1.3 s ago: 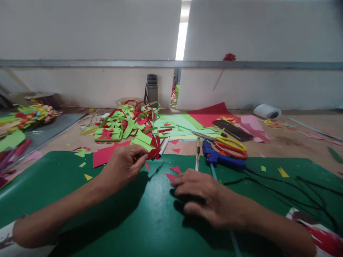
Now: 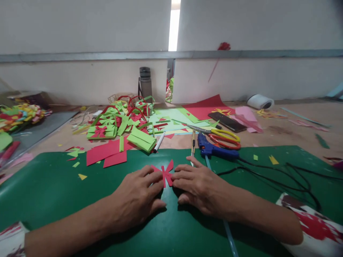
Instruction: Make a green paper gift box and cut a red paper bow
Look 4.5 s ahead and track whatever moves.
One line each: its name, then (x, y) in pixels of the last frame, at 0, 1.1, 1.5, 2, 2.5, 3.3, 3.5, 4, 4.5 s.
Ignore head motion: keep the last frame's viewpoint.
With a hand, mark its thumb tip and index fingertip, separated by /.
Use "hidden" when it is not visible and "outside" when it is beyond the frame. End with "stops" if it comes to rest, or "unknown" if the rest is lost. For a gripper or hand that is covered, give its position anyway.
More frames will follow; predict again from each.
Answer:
blue hot glue gun: (211, 148) (204, 160) (201, 164) (196, 174) (193, 174) (196, 175) (193, 173) (199, 175) (193, 175)
left hand: (167, 204)/(164, 191) (166, 205)/(164, 189) (168, 211)/(164, 190) (168, 217)/(163, 186) (169, 234)/(163, 187) (171, 229)/(163, 189) stops

